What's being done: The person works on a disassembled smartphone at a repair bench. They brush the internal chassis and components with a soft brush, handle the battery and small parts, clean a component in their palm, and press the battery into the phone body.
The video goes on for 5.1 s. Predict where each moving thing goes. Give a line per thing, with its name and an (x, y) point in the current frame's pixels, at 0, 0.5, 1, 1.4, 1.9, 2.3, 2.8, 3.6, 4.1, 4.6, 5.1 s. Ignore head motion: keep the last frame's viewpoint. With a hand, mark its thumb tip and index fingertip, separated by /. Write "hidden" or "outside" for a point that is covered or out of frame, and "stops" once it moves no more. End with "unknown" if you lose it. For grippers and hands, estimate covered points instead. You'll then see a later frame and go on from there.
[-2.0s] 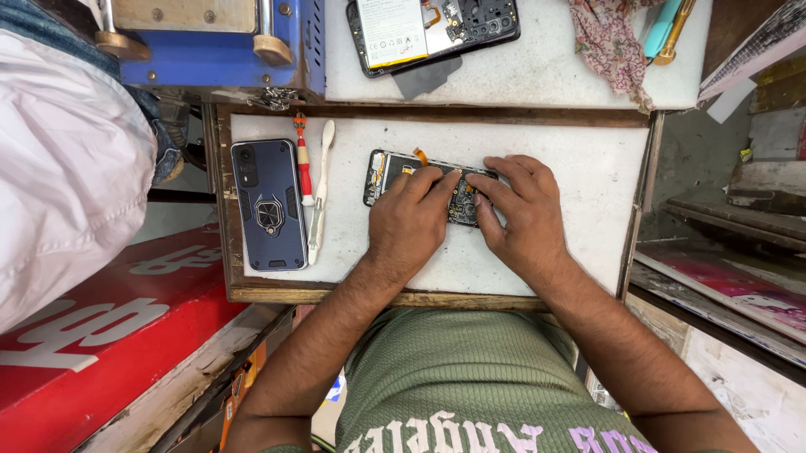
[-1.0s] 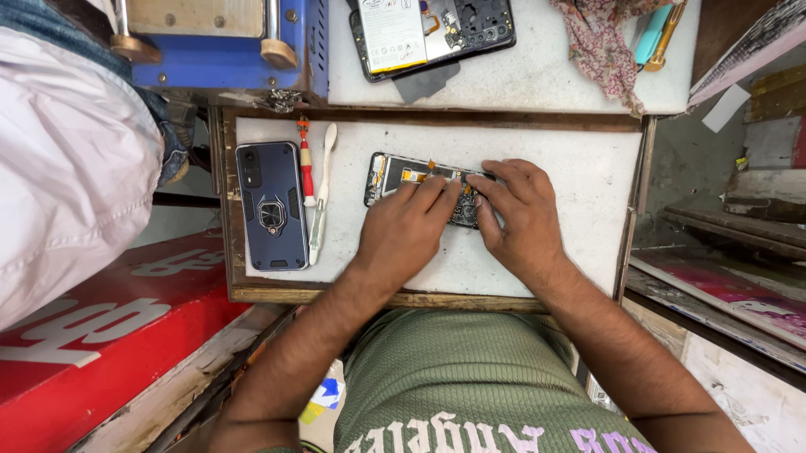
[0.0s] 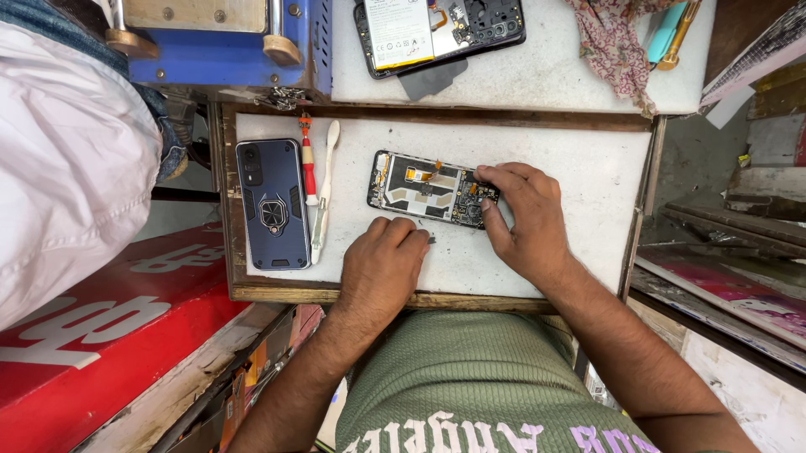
left hand: (429, 253)/(422, 237) (439, 183)/(440, 177) (441, 195)/(455, 181) (437, 202)/(453, 184) (440, 204)/(452, 185) (449, 216)/(453, 187) (452, 221)/(449, 215) (430, 247)/(430, 231) (416, 241)/(415, 231) (445, 223)/(456, 212) (445, 215)/(451, 209)
right hand: (488, 202)/(481, 171) (491, 200)/(489, 169) (486, 203)/(474, 188) (486, 201)/(474, 187) (496, 195)/(487, 174) (497, 192)/(490, 171) (498, 191)/(491, 170) (481, 204)/(468, 180) (463, 213)/(457, 186) (496, 194)/(491, 165) (475, 213)/(480, 166)

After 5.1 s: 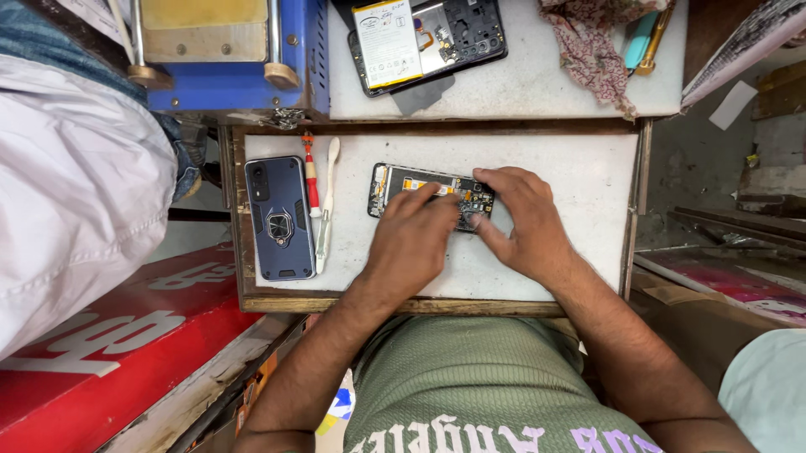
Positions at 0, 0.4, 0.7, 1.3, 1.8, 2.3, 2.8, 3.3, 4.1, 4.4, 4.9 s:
open phone chassis with circuit board and orange flex cable: (431, 198) (433, 192) (432, 193) (437, 190) (450, 183) stops
white phone battery with yellow edges: (388, 44) (388, 44) (388, 44) (388, 44) (388, 44) (390, 38) (394, 24) (412, 98) (344, 210) (363, 204) (380, 183)
left hand: (446, 224)/(452, 218) (429, 249)/(427, 241) (418, 258)/(415, 253) (408, 224)/(389, 190) (419, 213)/(397, 180) (422, 75)/(388, 37) (431, 40)/(397, 1) (414, 139)/(401, 79) (330, 206)/(340, 181) (384, 206)/(348, 177) (392, 191)/(370, 147)
right hand: (475, 221)/(477, 175) (476, 225)/(472, 178) (496, 204)/(496, 170) (518, 188)/(517, 168) (516, 187)/(516, 165) (512, 183)/(503, 165) (509, 183)/(500, 166) (509, 184)/(500, 163) (509, 186)/(498, 169) (516, 184)/(505, 167) (518, 183)/(509, 167)

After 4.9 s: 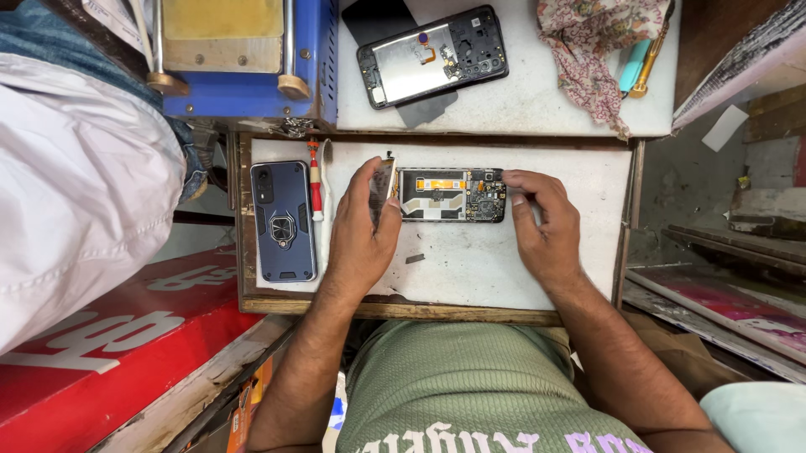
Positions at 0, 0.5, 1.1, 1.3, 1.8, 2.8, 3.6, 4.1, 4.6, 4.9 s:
white phone battery with yellow edges: (383, 191) (379, 194) (360, 176) stops
white toothbrush: (326, 201) (326, 201) (326, 201) (331, 213) (333, 182) outside outside (440, 251) (452, 241) (455, 239)
left hand: (393, 200)/(373, 157) (391, 208)/(373, 167) (360, 211)/(355, 189) (315, 187)/(300, 170) (340, 195)/(320, 194) outside outside (422, 287)/(434, 243) (435, 287)/(445, 245) (445, 285)/(451, 241)
right hand: (517, 196)/(508, 180) (533, 191)/(528, 174) (477, 232)/(483, 178) (468, 235)/(483, 181) (495, 209)/(505, 175) unknown

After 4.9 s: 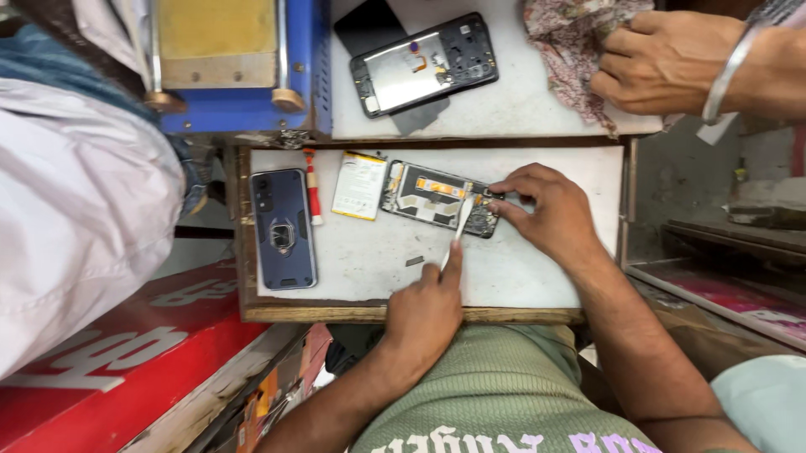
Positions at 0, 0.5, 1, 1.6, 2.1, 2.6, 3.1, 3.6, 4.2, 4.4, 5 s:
white toothbrush: (453, 243) (435, 249) (447, 242) (428, 238) (425, 234) (418, 227) (437, 221) (426, 217) (417, 226) (422, 222) (439, 228)
left hand: (447, 290)/(451, 245) (427, 292)/(435, 248) (429, 279)/(441, 238) (394, 258)/(433, 231) (402, 255)/(429, 228) (401, 253)/(428, 224) (405, 246)/(436, 217) (402, 239)/(432, 214) (394, 246)/(423, 219) (401, 255)/(420, 224) (434, 269)/(437, 234)
right hand: (493, 210)/(495, 190) (489, 251)/(480, 188) (500, 234)/(479, 175) (513, 212)/(489, 167) (521, 208)/(489, 170) (523, 206)/(486, 169) (522, 200)/(492, 162) (520, 201)/(492, 162) (518, 199)/(493, 165) (517, 201)/(490, 168) (491, 211)/(486, 172)

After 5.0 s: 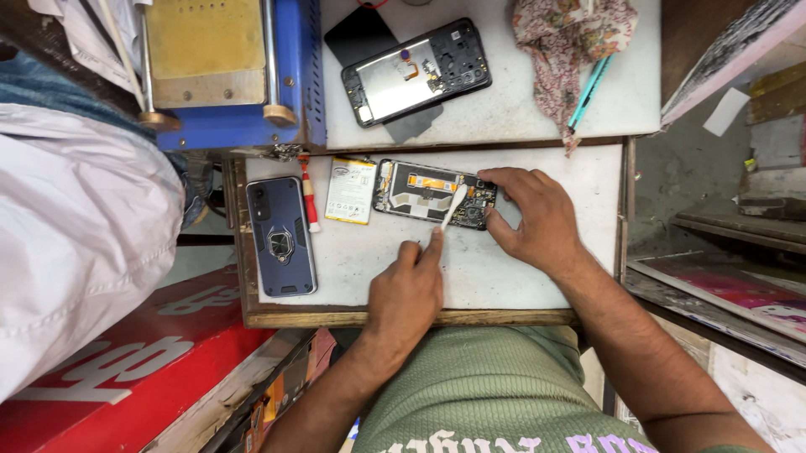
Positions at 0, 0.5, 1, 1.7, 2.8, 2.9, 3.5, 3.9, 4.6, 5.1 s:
white toothbrush: (440, 232) (436, 239) (429, 244) (411, 238) (428, 238) (424, 231) (425, 237) (437, 233) (413, 216) (434, 247)
left hand: (435, 272)/(437, 238) (418, 269)/(433, 238) (403, 264)/(424, 239) (397, 263)/(415, 237) (395, 260)/(423, 233) (397, 257)/(418, 231) (400, 258)/(424, 234) (411, 253)/(436, 230) (399, 241)/(424, 218) (409, 270)/(420, 243)
right hand: (491, 213)/(485, 175) (474, 237)/(475, 178) (483, 238)/(475, 179) (486, 237)/(476, 180) (489, 236)/(475, 180) (493, 235)/(477, 180) (510, 221)/(480, 174) (523, 202)/(489, 171) (521, 201)/(490, 171) (503, 212)/(492, 192)

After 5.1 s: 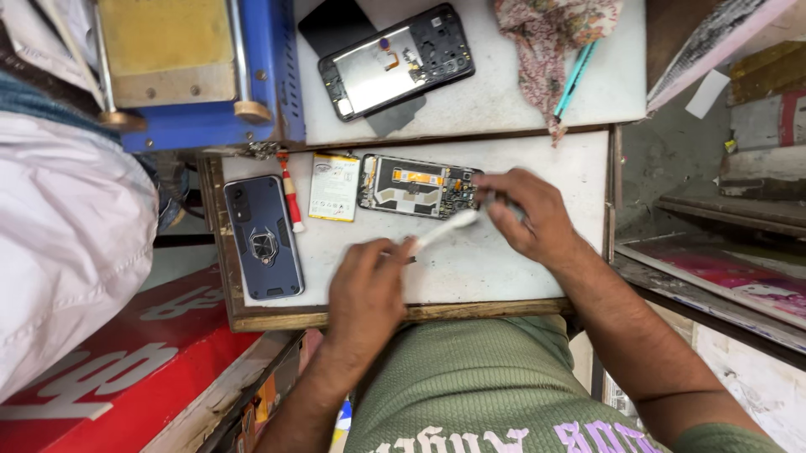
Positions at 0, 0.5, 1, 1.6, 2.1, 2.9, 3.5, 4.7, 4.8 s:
open phone chassis with circuit board and orange flex cable: (419, 187) (419, 187) (419, 187) (421, 189) (435, 205) stops
white toothbrush: (422, 242) (560, 204) (576, 175) (556, 183) stops
left hand: (397, 265)/(407, 238) (374, 249)/(370, 228) (423, 271)/(419, 259) (412, 270)/(405, 250) (415, 280)/(409, 270) (419, 234)/(423, 227) (453, 236)/(454, 223) stops
right hand: (490, 203)/(479, 183) (621, 192)/(614, 181) (600, 208)/(601, 205) (469, 232)/(468, 167) (486, 240)/(479, 182) (471, 245)/(470, 199) (473, 238)/(471, 200) (501, 217)/(486, 194) (494, 222)/(477, 195)

